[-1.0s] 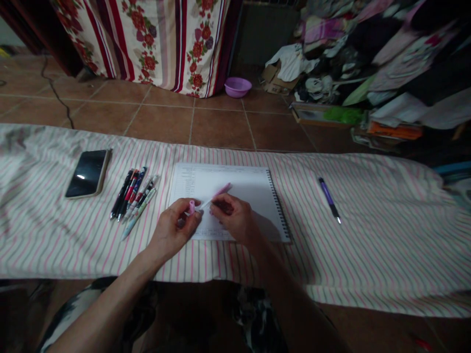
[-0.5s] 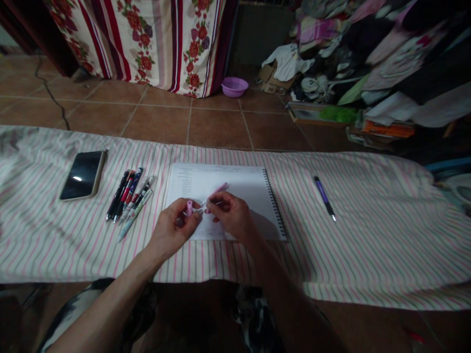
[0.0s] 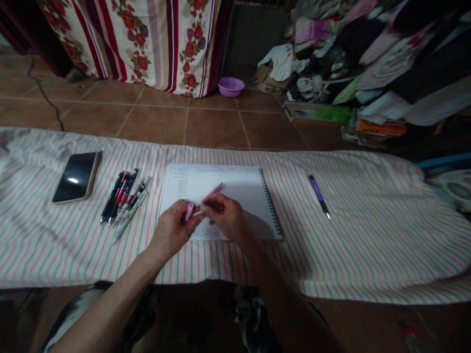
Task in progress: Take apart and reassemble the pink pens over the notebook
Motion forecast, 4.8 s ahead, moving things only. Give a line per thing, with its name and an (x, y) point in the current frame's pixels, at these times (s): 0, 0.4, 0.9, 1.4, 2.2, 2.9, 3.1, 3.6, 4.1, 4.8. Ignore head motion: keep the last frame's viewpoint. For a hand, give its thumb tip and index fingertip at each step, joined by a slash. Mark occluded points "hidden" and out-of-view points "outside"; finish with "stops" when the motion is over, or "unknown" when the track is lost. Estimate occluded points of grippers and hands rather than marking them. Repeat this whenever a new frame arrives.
pink pen barrel: (189, 211) (186, 211) (184, 209) (185, 209) (186, 210) (186, 210) (186, 210) (181, 210) (181, 209) (173, 200)
small pink and white pen clicker piece: (199, 213) (198, 206) (198, 207) (199, 205) (197, 208) (197, 206) (197, 206) (197, 206) (196, 206) (202, 198)
right hand: (201, 208)/(202, 205) (202, 206)/(202, 204) (208, 211)/(202, 209) (201, 209)/(199, 205) (201, 210)/(199, 208) (203, 208)/(199, 205) (201, 207)/(198, 205) (198, 209)/(194, 204) (196, 209)/(192, 206) (205, 198)/(207, 194)

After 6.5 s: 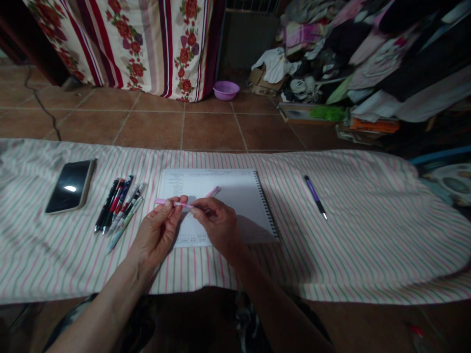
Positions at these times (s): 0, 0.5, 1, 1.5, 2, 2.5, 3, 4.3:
pink pen barrel: (169, 202) (171, 204) (170, 200) (165, 201) (168, 208) (155, 205) (157, 205) (179, 213)
left hand: (172, 205)/(175, 199) (175, 208)/(178, 203) (165, 204)/(168, 198) (166, 205)/(165, 198) (169, 210)/(173, 205) (157, 203)/(159, 198) (160, 202)/(160, 198) (181, 214)/(183, 212)
right hand: (192, 209)/(190, 209) (189, 211)/(190, 204) (202, 203)/(201, 197) (202, 213)/(197, 212) (202, 212)/(198, 214) (202, 207)/(198, 205) (202, 205)/(197, 206) (202, 204)/(197, 195)

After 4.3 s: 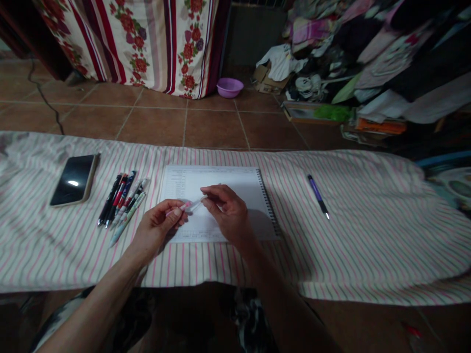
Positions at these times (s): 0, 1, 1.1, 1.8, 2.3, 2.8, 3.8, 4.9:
pink pen barrel: (181, 209) (179, 212) (178, 212) (181, 208) (172, 202) (164, 203) (168, 203) (187, 209)
pink pen front section with refill: (215, 189) (215, 189) (215, 189) (215, 189) (215, 192) (216, 188) (214, 192) (225, 172)
left hand: (184, 209)/(185, 208) (188, 210)/(187, 208) (188, 211)/(187, 209) (185, 209)/(187, 208) (177, 205)/(178, 203) (166, 207)/(170, 204) (170, 206)/(173, 204) (189, 211)/(189, 210)
right hand: (205, 200)/(200, 191) (199, 204)/(192, 193) (199, 205)/(191, 194) (197, 207)/(189, 192) (210, 195)/(207, 196) (202, 195)/(203, 196) (207, 199)/(208, 208) (213, 178)/(213, 191)

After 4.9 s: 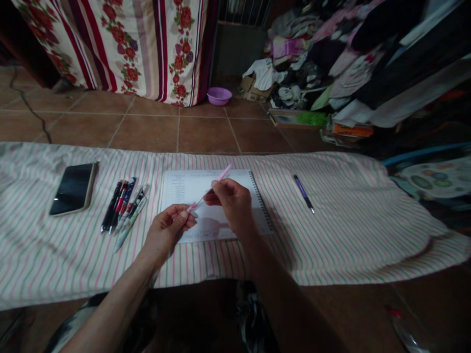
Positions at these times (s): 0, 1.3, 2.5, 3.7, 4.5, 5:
pink pen barrel: (190, 210) (186, 209) (190, 211) (188, 222) (192, 221) (188, 228)
pink pen front section with refill: (223, 175) (206, 186) (200, 191) (205, 195) stops
left hand: (192, 212)/(191, 212) (189, 209)/(191, 209) (194, 212)/(191, 210) (196, 219)/(201, 213) (197, 216)/(203, 224) (197, 218)/(203, 225)
right hand: (213, 180)/(213, 192) (196, 197)/(195, 206) (195, 205)/(192, 211) (195, 203)/(198, 203) (192, 208)/(201, 211) (197, 209)/(195, 205)

